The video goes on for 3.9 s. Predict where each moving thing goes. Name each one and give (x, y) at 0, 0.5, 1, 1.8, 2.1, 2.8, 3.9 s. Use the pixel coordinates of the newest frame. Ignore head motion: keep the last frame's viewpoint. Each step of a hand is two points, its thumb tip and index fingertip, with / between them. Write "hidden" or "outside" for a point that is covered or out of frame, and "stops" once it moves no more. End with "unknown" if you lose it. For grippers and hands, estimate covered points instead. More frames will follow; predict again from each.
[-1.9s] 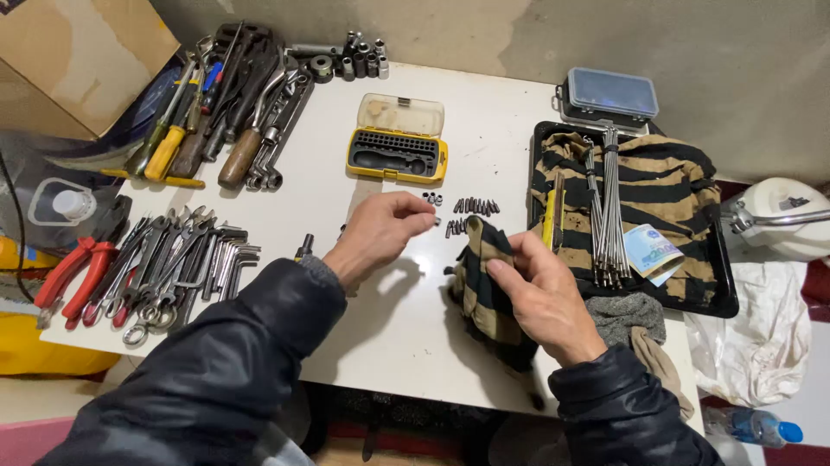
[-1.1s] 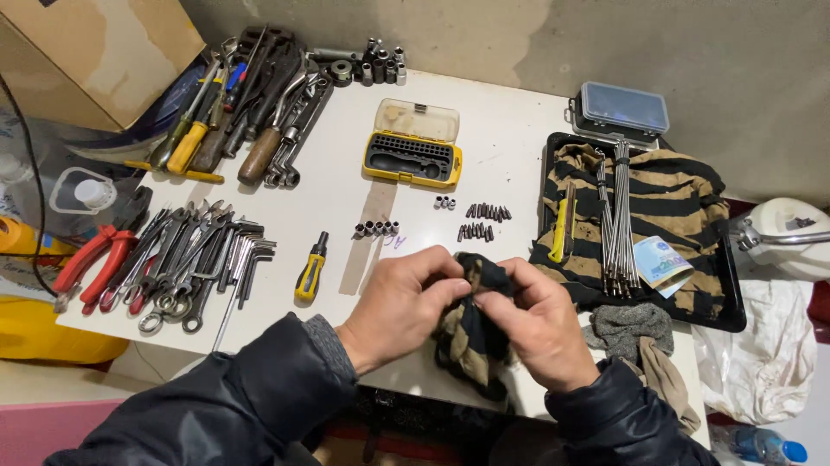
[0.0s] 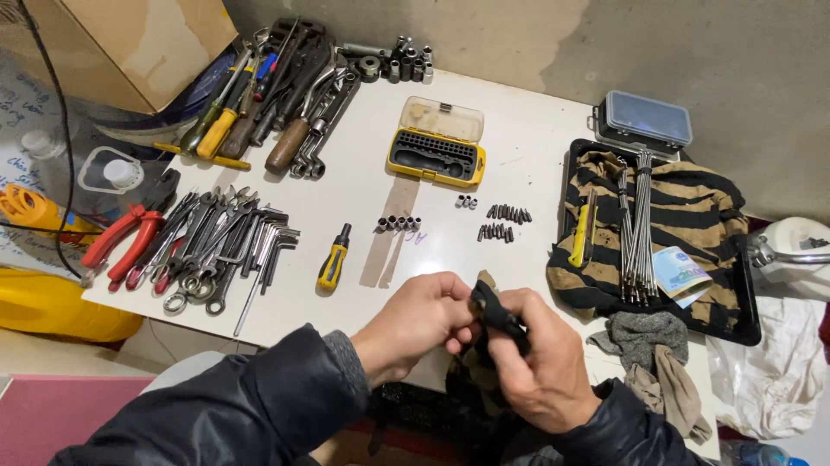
black and tan striped rag: (482, 347) (493, 356) (503, 352) (498, 360) (479, 352) stops
left hand: (476, 313)/(472, 311) (483, 317)/(477, 324) (500, 316)/(495, 319) (498, 313)/(493, 317) (474, 319)/(475, 317) (470, 325)/(470, 322) (470, 315)/(472, 323)
right hand: (501, 331)/(493, 315) (499, 332)/(505, 333) (511, 319)/(504, 304) (508, 324)/(504, 308) (502, 337)/(488, 316) stops

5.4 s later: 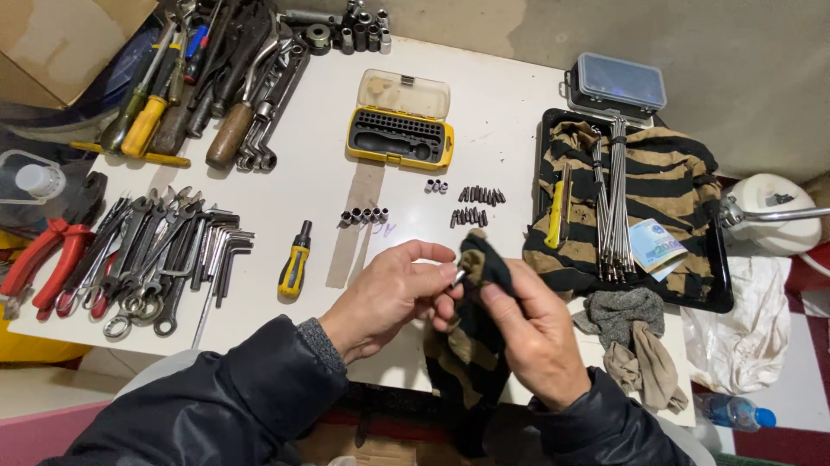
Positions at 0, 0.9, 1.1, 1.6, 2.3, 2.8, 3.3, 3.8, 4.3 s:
black and tan striped rag: (469, 330) (471, 340) (470, 335) (467, 333) (456, 339) (455, 346) (458, 347) (460, 347) (466, 345)
small metal socket: (459, 277) (459, 276) (459, 275) (460, 282) hidden hidden hidden (466, 298) (474, 291)
left hand: (457, 268)/(456, 261) (462, 288)/(452, 302) (456, 280)/(454, 283) (458, 283)/(464, 285) (459, 289)/(469, 289) (460, 293)/(470, 293) (460, 288)/(474, 294) (464, 293)/(458, 300) (470, 292)/(471, 288)
right hand: (486, 290)/(469, 270) (474, 293)/(471, 296) (483, 289)/(481, 278) (485, 288)/(481, 270) (465, 294)/(450, 280) (474, 290)/(463, 275) (472, 292)/(458, 273) (477, 284)/(468, 270) (497, 276)/(491, 270)

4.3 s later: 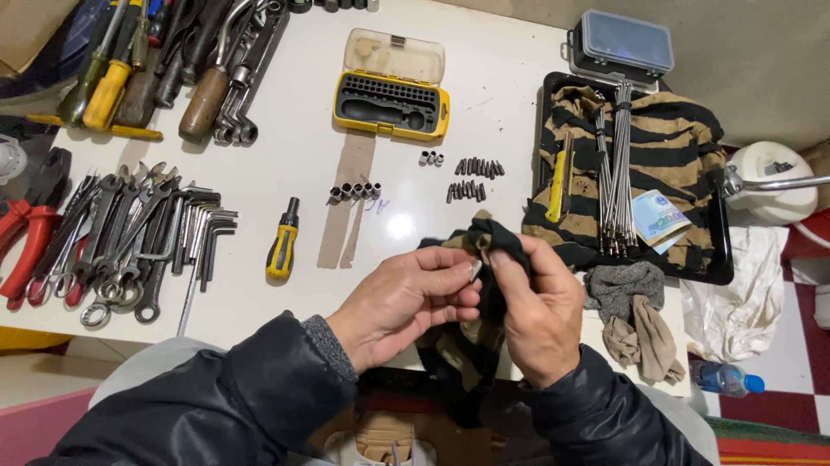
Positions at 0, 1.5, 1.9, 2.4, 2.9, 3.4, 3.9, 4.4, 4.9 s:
black and tan striped rag: (467, 326) (465, 321) (465, 321) (468, 322) (472, 330) (474, 329) (474, 330) (478, 340) (480, 349)
small metal socket: (475, 269) (462, 262) (469, 266) (463, 263) (464, 263) (466, 263) (460, 267) (467, 282) (469, 296)
left hand: (470, 270)/(472, 267) (458, 256)/(467, 261) (459, 265)/(471, 270) (457, 261)/(469, 270) (455, 256)/(468, 259) (457, 260)/(468, 261) (454, 257)/(464, 261) (457, 277)/(467, 277) (464, 287)/(464, 298)
right hand: (499, 254)/(492, 247) (490, 265)/(481, 249) (493, 261)/(487, 247) (497, 260)/(492, 252) (477, 271)/(470, 239) (489, 264)/(490, 250) (479, 278)/(476, 268) (482, 290)/(481, 277) (479, 304)/(481, 295)

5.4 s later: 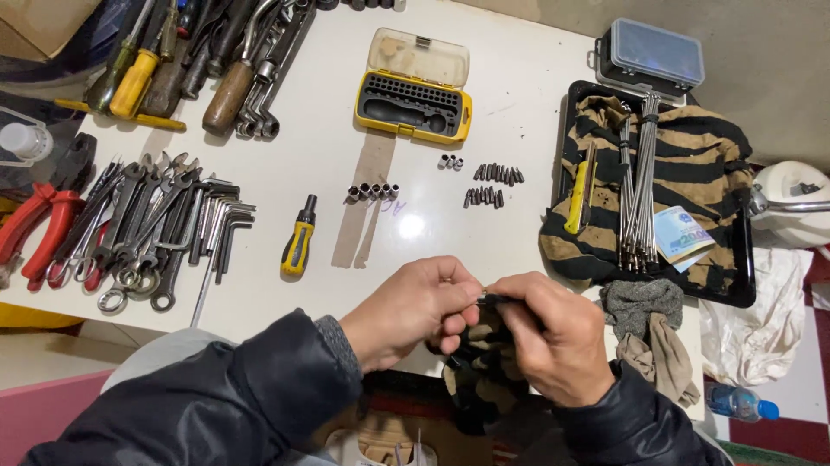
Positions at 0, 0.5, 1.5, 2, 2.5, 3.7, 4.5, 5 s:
black and tan striped rag: (482, 362) (481, 357) (488, 343) (488, 346) (487, 342) (488, 331) (498, 320) (502, 283)
small metal socket: (481, 296) (474, 292) (473, 276) (475, 293) hidden hidden (491, 272) (451, 218)
left hand: (477, 289)/(473, 298) (472, 285)/(466, 294) (469, 271)/(471, 283) (471, 287)/(465, 295) (476, 284)/(476, 294) (467, 282)/(465, 294) (481, 267)/(487, 285) (440, 215)/(447, 231)
right hand: (508, 302)/(492, 294) (500, 297)/(489, 290) (492, 288)/(486, 282) (505, 298)/(488, 296) (491, 299)/(491, 287) (490, 287)/(481, 272) (522, 267)/(520, 251) (548, 248)/(558, 215)

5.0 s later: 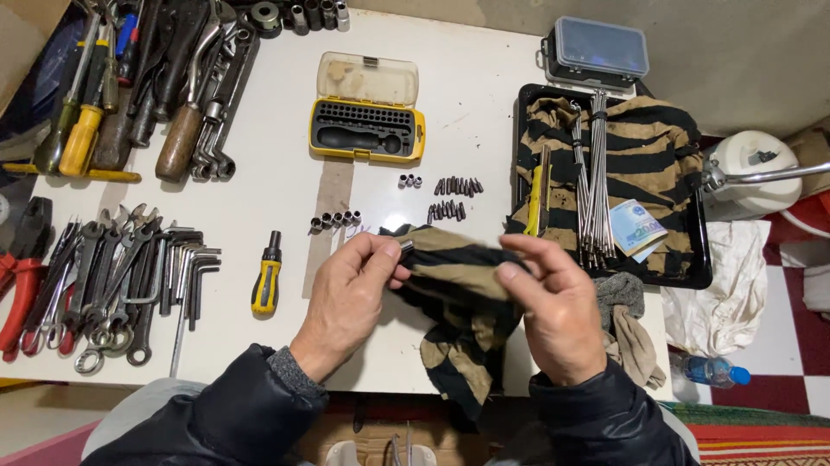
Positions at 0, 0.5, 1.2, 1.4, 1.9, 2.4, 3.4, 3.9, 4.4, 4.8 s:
black and tan striped rag: (460, 304) (455, 320) (453, 346) (451, 346) (452, 348) (447, 356) (457, 345) stops
left hand: (394, 245)/(405, 258) (411, 261)/(420, 278) (432, 303)/(430, 306) (429, 301)/(426, 308) (436, 298)/(431, 313) (433, 295)/(423, 326) (439, 309)/(436, 315) (441, 293)/(437, 321) (437, 298)/(436, 323) (435, 301)/(434, 310)
right hand: (499, 266)/(507, 232) (479, 284)/(478, 281) (443, 310)/(445, 292) (451, 312)/(433, 285) (450, 306)/(444, 300) (456, 316)/(438, 306) (456, 308)/(464, 302) (458, 319)/(458, 311) (454, 321)/(454, 313) (451, 301)/(460, 304)

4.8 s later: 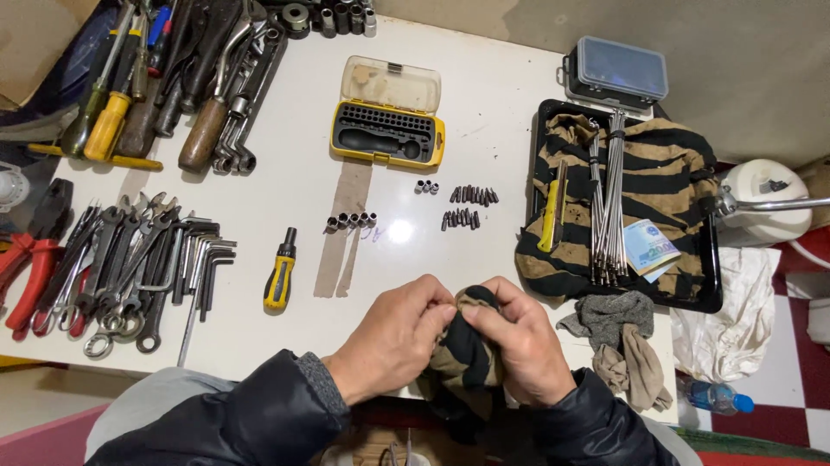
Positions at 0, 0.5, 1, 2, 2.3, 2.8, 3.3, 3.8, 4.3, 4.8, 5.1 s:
black and tan striped rag: (464, 355) (455, 362) (464, 349) (461, 363) (459, 362) (466, 364) (450, 377) (460, 377) (470, 377) (462, 346) (459, 366)
small metal socket: hidden hidden (450, 292) (452, 297) (450, 301) (458, 313) (445, 330) (446, 317) (448, 304) (450, 291) hidden
left hand: (450, 307)/(447, 316) (446, 296)/(433, 328) (442, 286)/(440, 309) (446, 287)/(437, 320) (445, 289)/(436, 319) (451, 302)/(444, 322) (446, 312)/(427, 341) (451, 318)/(429, 345) (454, 334)/(444, 341) (444, 283)/(444, 315) (454, 298)/(450, 325)
right hand: (465, 308)/(474, 311) (456, 324)/(454, 312) (476, 303)/(468, 290) (472, 310)/(467, 295) (465, 322)/(462, 308) (466, 324)/(466, 313) (458, 336)/(451, 329) (462, 337)/(455, 336) (467, 338)/(464, 336) (495, 295)/(490, 277) (465, 312)/(464, 299)

